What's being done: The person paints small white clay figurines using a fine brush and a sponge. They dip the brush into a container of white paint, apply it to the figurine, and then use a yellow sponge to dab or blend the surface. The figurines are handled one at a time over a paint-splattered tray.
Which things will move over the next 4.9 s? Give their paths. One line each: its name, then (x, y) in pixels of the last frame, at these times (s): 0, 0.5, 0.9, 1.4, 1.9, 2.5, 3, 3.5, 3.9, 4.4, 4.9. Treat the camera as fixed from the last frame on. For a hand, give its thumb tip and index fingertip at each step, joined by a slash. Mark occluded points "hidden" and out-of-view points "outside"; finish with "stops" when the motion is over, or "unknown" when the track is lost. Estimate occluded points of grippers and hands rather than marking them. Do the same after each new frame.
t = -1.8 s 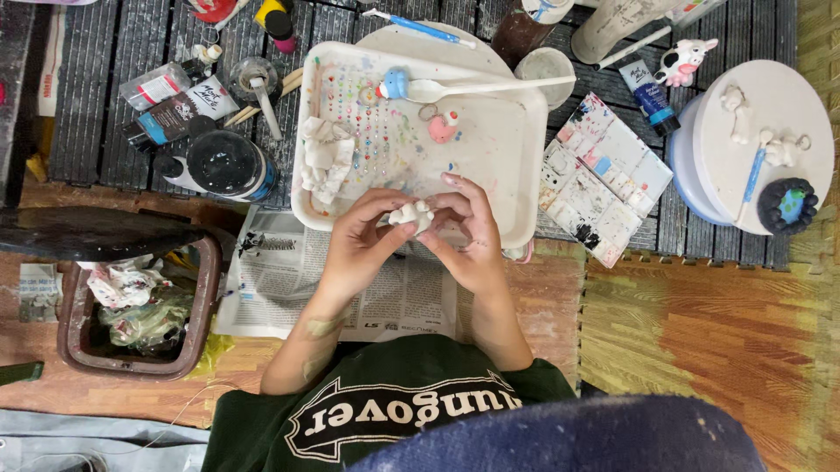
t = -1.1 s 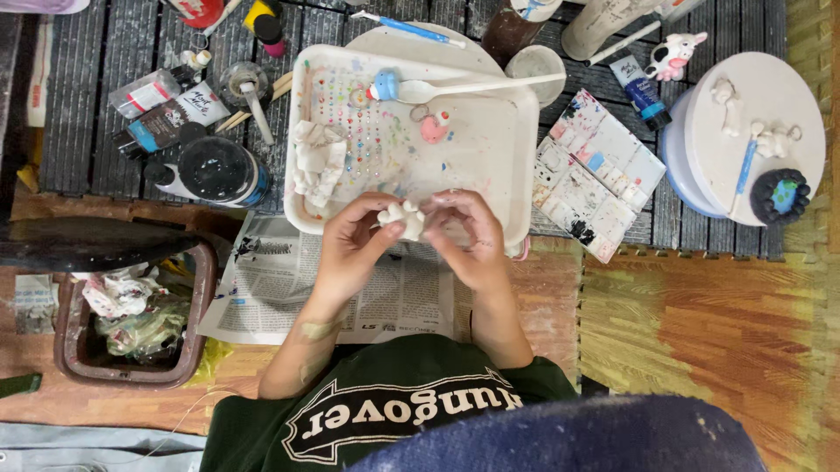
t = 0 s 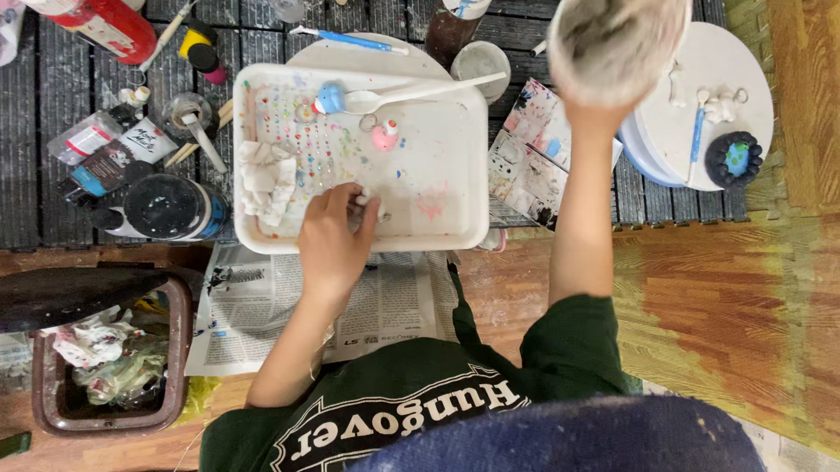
tall clay-stained plastic cup: (614, 46) (475, 244) (456, 247) (462, 234) (462, 218) (457, 250) (459, 248) (464, 249) (465, 243) (469, 229) (468, 230)
wooden stirring stick: hidden (491, 225) (458, 234) (459, 236) (447, 234) (454, 247) (456, 247) (506, 229) (482, 234) (475, 225) (480, 220)
left hand: (374, 201)/(356, 190) (429, 229)/(420, 164) (427, 218)/(416, 174) (433, 225)/(412, 170) (443, 233)/(410, 175) (432, 236)/(419, 190) (427, 233)/(420, 191) (429, 238)/(423, 190) (430, 242)/(423, 188) stops
right hand: (568, 24)/(659, 2) (446, 200)/(482, 157) (408, 216)/(431, 170) (426, 208)/(448, 162) (425, 226)/(447, 175) (446, 250)/(449, 190) (505, 302)/(528, 227) (513, 242)/(532, 233) (485, 256)/(503, 247) (492, 238)/(496, 242) (494, 238)/(500, 234)

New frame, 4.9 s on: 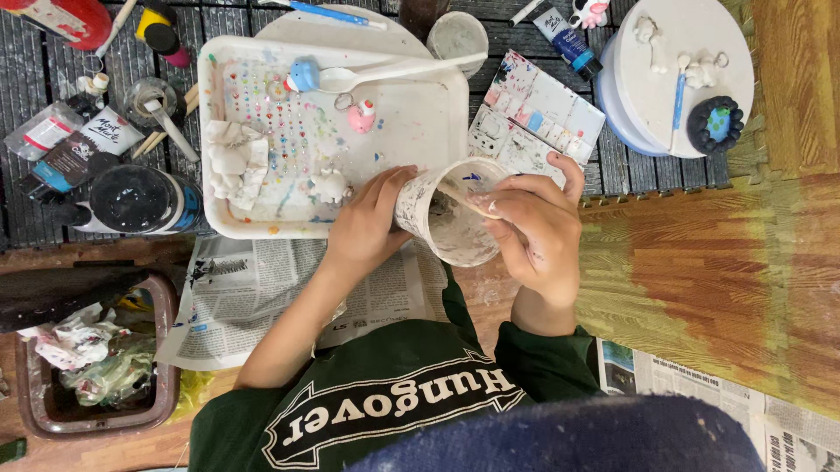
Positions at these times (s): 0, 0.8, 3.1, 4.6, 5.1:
left hand: (414, 228)/(408, 171) (422, 225)/(404, 164) (166, 32)/(165, 29) unknown
right hand: (481, 216)/(486, 212) (486, 203)/(491, 195) (550, 110)/(543, 111) (560, 90)/(551, 90) (540, 144)/(569, 106)

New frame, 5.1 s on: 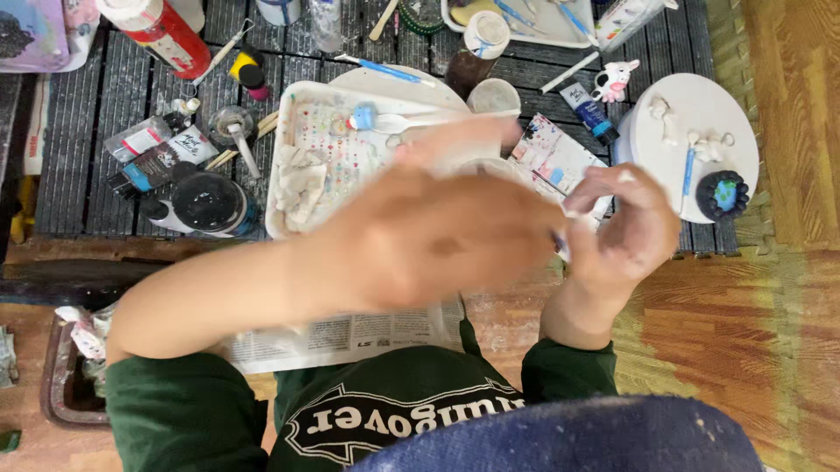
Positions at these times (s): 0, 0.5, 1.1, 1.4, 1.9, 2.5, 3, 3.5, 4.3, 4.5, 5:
tall clay-stained plastic cup: (492, 172) (492, 172) (488, 257) (488, 255) (489, 254) (491, 252) stops
fine blue paintbrush: (558, 241) (533, 218) (529, 242) (492, 241) (491, 234) (495, 229) stops
left hand: (506, 252)/(508, 259) (510, 258)/(521, 231) (468, 277)/(478, 215) (470, 275)/(482, 217) (472, 277)/(484, 214) (474, 273)/(488, 211) stops
right hand: (581, 201)/(607, 172) (527, 224)/(530, 212) (531, 247)/(542, 243) (516, 254)/(523, 251) (516, 253)/(524, 254) (522, 247)/(526, 248) (516, 252)/(522, 251) (502, 239)/(523, 233) (505, 237)/(521, 239) (497, 238)/(520, 238) (502, 243)/(514, 244)

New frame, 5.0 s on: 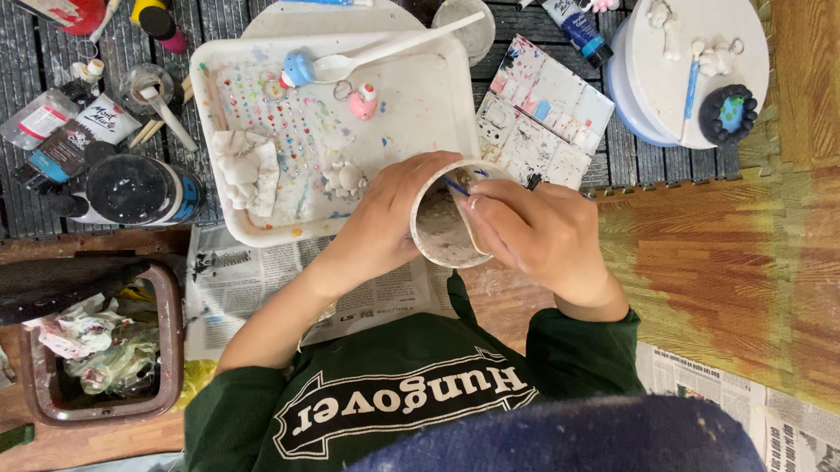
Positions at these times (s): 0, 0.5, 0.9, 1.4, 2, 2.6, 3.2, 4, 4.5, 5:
tall clay-stained plastic cup: (461, 214) (461, 213) (461, 215) (432, 182) outside outside stops
wooden stirring stick: (472, 224) (473, 222) (473, 224) (443, 191) (3, 143) (12, 140) stops
fine blue paintbrush: (459, 187) (456, 185) (454, 188) (605, 209) (471, 149) (473, 163) (466, 175) (281, 183) (273, 193) (65, 251)
left hand: (451, 235)/(452, 161) (449, 239)/(451, 162) (447, 236)/(450, 167) (440, 236)/(398, 123) (84, 181)/outside (114, 200)/outside (362, 202)/(357, 179) (278, 190)/(287, 190) (271, 204)/(285, 205) (64, 271)/(98, 268)
right hand: (473, 205)/(486, 206) (484, 208)/(488, 203) (483, 208)/(493, 205) (700, 224)/(722, 213) (523, 151)/(516, 140) (499, 168)/(499, 166) (490, 183)/(494, 180) (305, 9)/outside unknown

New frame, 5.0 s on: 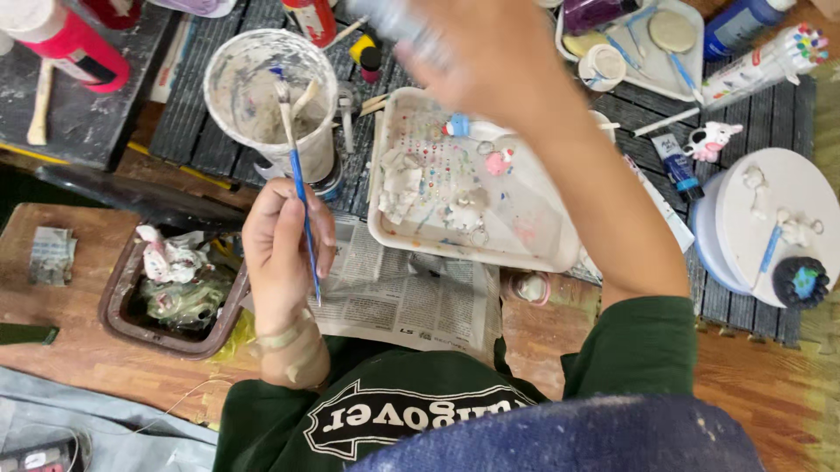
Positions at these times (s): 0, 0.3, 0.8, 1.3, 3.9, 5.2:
white clay figurine with keyring: (465, 214) (465, 214) (465, 214) (465, 214) (465, 214) (486, 235)
fine blue paintbrush: (299, 187) (285, 197) (292, 187) (300, 185) (381, 206) (593, 258)
small clear plastic bottle: hidden (307, 46) (282, 48) (288, 48) (409, 49) hidden
left hand: (292, 201)/(310, 209) (272, 195)/(293, 199) (279, 188)/(302, 192) (287, 187)/(309, 191) (387, 215)/(399, 214) (498, 256)/(496, 206)

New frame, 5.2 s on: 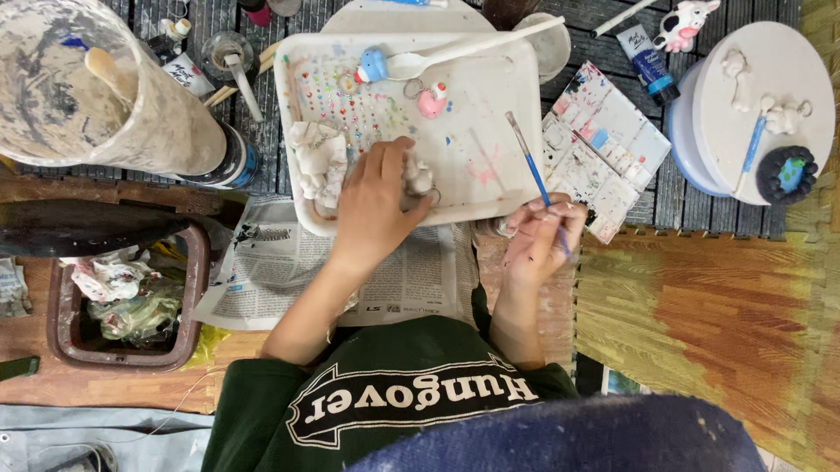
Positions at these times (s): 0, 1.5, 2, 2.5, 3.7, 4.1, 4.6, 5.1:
fine blue paintbrush: (537, 181) (497, 230) (485, 234) (480, 239) (495, 242) (496, 243) (492, 249) (486, 245)
left hand: (430, 199)/(411, 144) (417, 191)/(399, 148) (415, 191)/(394, 153) (413, 188)/(393, 156) (415, 195)/(419, 175) (411, 195)/(404, 174) stops
right hand: (552, 214)/(554, 212) (491, 230)/(498, 220) (474, 229)/(480, 221) (470, 233)/(477, 223) (483, 231)/(489, 224) (487, 238)/(496, 227) (480, 237)/(484, 231) (478, 236)/(482, 229)

